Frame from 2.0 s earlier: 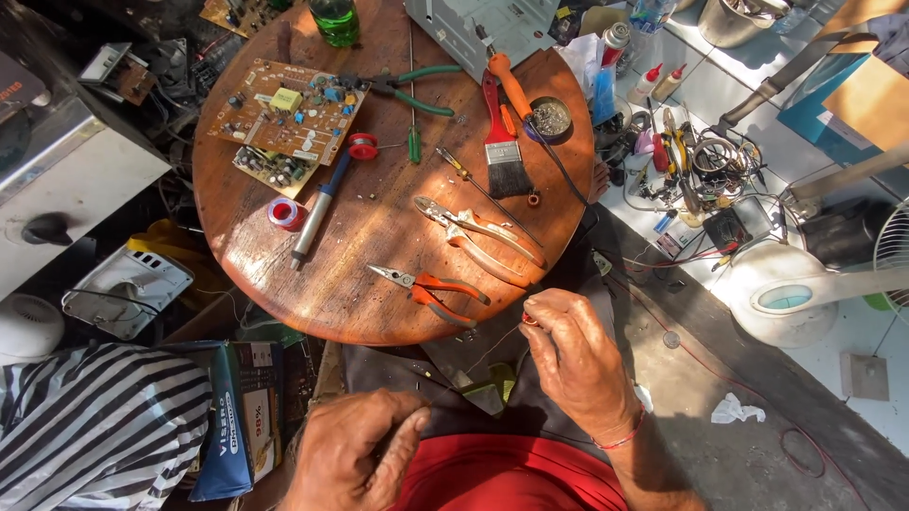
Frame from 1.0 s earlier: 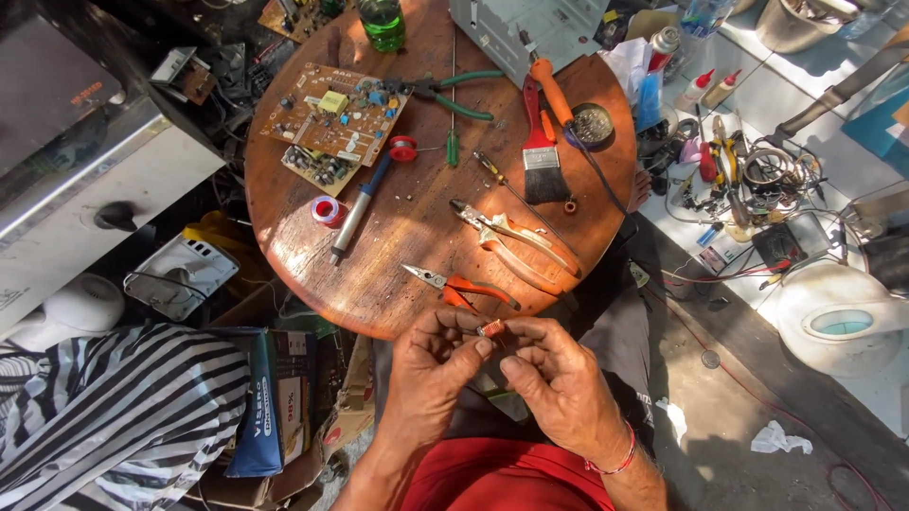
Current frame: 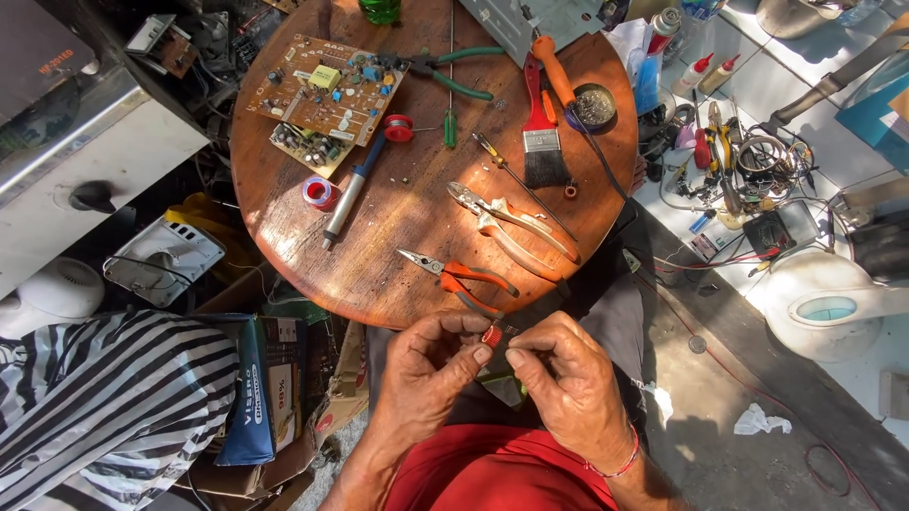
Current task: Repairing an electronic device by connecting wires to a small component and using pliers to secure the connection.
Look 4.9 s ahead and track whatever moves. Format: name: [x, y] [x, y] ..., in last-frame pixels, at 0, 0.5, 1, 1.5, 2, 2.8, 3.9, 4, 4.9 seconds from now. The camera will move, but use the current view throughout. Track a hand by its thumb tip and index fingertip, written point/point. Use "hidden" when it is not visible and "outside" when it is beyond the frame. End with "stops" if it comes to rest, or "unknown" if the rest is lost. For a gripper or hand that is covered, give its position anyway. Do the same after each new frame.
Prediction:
small red ring coil with copper wire: [491, 336] [498, 348] [503, 347] [503, 348] [504, 364] [509, 432] [481, 331] [485, 342] [498, 356]
left hand: [487, 353]/[484, 327] [496, 358]/[496, 343] [500, 363]/[479, 357] [500, 363]/[499, 337] [502, 377]/[508, 345] [500, 447]/[492, 432] [476, 341]/[477, 331] [478, 356]/[477, 343] [493, 375]/[472, 339]
right hand: [513, 353]/[514, 352] [509, 364]/[512, 359] [515, 361]/[525, 348] [515, 364]/[517, 354] [511, 375]/[526, 331] [598, 228]/[594, 230] [548, 389]/[556, 361] [507, 362]/[504, 320] [505, 370]/[525, 353]

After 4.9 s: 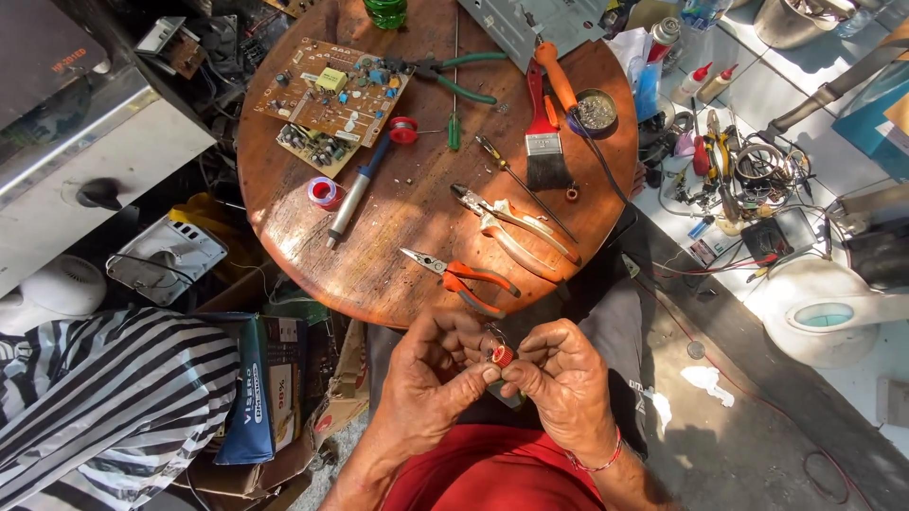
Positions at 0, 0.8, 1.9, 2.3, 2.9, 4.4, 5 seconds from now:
small red ring coil with copper wire: [501, 355] [509, 374] [419, 295] [470, 316] [502, 352] [517, 399] [419, 342]
left hand: [497, 372]/[476, 337] [503, 390]/[493, 336] [417, 311]/[395, 299] [468, 332]/[451, 319] [496, 367]/[495, 339] [512, 411]/[503, 371] [416, 353]/[399, 331]
right hand: [507, 369]/[528, 353] [517, 354]/[524, 366] [599, 385]/[595, 405] [578, 386]/[581, 361] [516, 358]/[509, 350] [540, 385]/[542, 398] [701, 298]/[685, 321]

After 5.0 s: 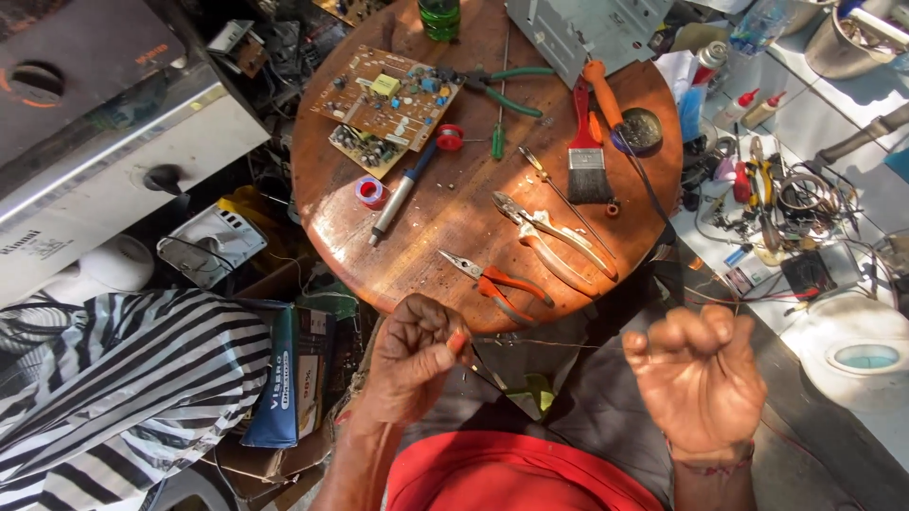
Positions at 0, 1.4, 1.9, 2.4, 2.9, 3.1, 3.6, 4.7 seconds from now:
small red ring coil with copper wire: [457, 341] [531, 353] [541, 365] [543, 372] [541, 388] [542, 410] [446, 343] [512, 345]
left hand: [454, 351]/[438, 329] [526, 371]/[508, 346] [534, 381]/[525, 356] [535, 387]/[529, 364] [540, 397]/[542, 385] [532, 422]/[531, 404] [441, 357]/[436, 332] [507, 364]/[492, 333]
right hand: [744, 323]/[726, 344] [559, 361]/[553, 360] [554, 373]/[542, 367] [545, 382]/[562, 346] [557, 373]/[552, 383] [575, 395]/[575, 406] [757, 326]/[728, 336] [541, 378]/[537, 364]

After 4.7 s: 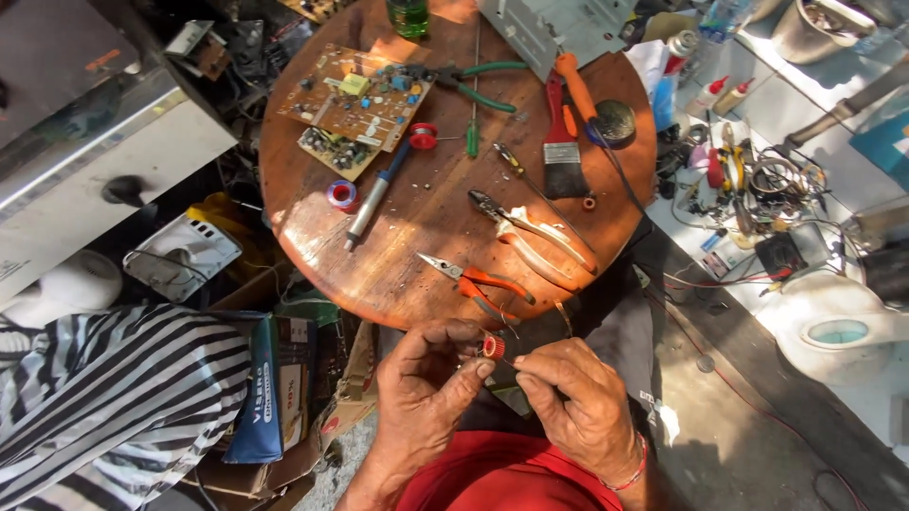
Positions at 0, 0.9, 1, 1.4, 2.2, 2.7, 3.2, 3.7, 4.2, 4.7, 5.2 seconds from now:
small red ring coil with copper wire: [493, 346] [523, 372] [527, 378] [522, 385] [425, 322] [453, 301] [484, 338] [519, 357] [528, 375] [532, 385] [468, 363]
left hand: [489, 366]/[473, 335] [519, 390]/[506, 367] [519, 392]/[515, 381] [520, 389]/[518, 385] [426, 340]/[418, 310] [452, 318]/[444, 297] [483, 355]/[472, 328] [518, 369]/[517, 350] [524, 389]/[524, 369] [530, 397]/[530, 381] [458, 375]/[472, 362]
right hand: [523, 378]/[519, 363] [532, 385]/[531, 347] [532, 392]/[520, 343] [541, 384]/[532, 381] [736, 377]/[703, 368] [655, 376]/[657, 368] [517, 364]/[513, 350] [530, 363]/[524, 354] [535, 387]/[529, 338] [549, 377]/[545, 382] [733, 344]/[710, 377]

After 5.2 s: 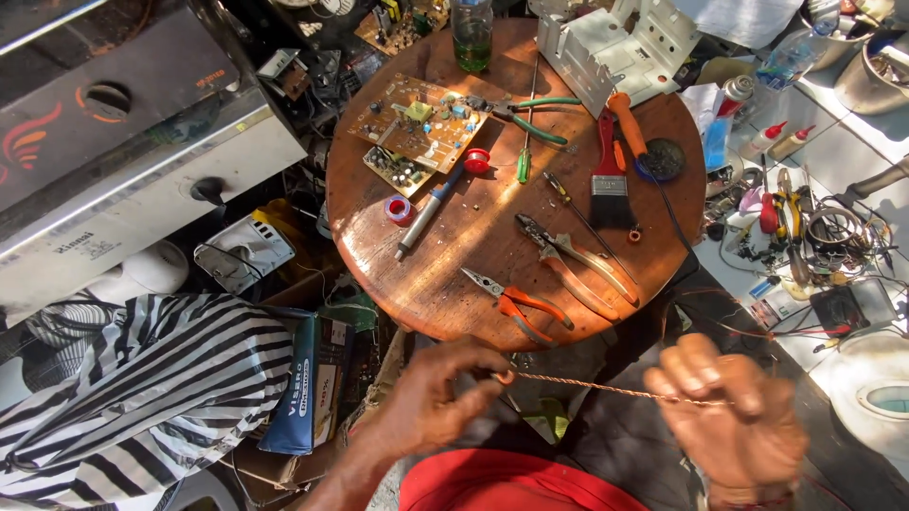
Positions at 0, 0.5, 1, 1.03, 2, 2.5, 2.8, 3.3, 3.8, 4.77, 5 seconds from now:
small red ring coil with copper wire: [506, 376] [458, 310] [522, 346] [526, 350] [549, 380] [542, 394] [552, 398] [515, 372] [515, 327] [545, 356] [549, 364]
left hand: [496, 386]/[509, 376] [458, 327]/[458, 297] [520, 360]/[514, 333] [524, 364]/[518, 337] [543, 393]/[539, 361] [531, 406]/[522, 362] [539, 407]/[530, 372] [505, 384]/[493, 352] [512, 344]/[501, 319] [540, 371]/[533, 346] [545, 377]/[540, 358]
right hand: [779, 387]/[752, 418] [686, 429]/[672, 433] [639, 414]/[650, 384] [610, 403]/[617, 371] [555, 385]/[550, 382] [549, 411]/[539, 385] [580, 401]/[575, 410] [772, 397]/[763, 412] [589, 468]/[581, 471] [548, 395]/[547, 367] [562, 386]/[558, 374]

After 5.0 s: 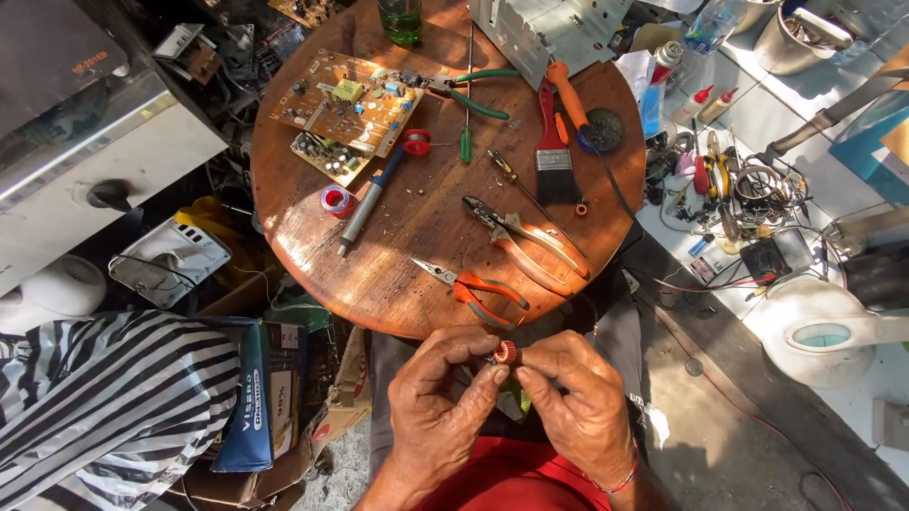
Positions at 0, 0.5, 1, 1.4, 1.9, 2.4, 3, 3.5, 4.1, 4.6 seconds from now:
small red ring coil with copper wire: [506, 352] [512, 373] [495, 365] [508, 378] [417, 337] [438, 305] [486, 339] [508, 291] [515, 316] [509, 298]
left hand: [501, 368]/[496, 348] [505, 383]/[513, 370] [492, 379]/[490, 354] [495, 396]/[500, 372] [413, 347]/[410, 333] [439, 320]/[431, 301] [486, 359]/[455, 335] [504, 309]/[503, 283] [511, 329]/[518, 314] [505, 313]/[504, 295]
right hand: [520, 371]/[516, 360] [519, 383]/[543, 346] [504, 368]/[502, 360] [543, 382]/[540, 390] [760, 333]/[731, 364] [557, 429]/[546, 448] [509, 368]/[508, 332] [527, 300]/[519, 289] [522, 317]/[536, 296] [523, 309]/[525, 296]

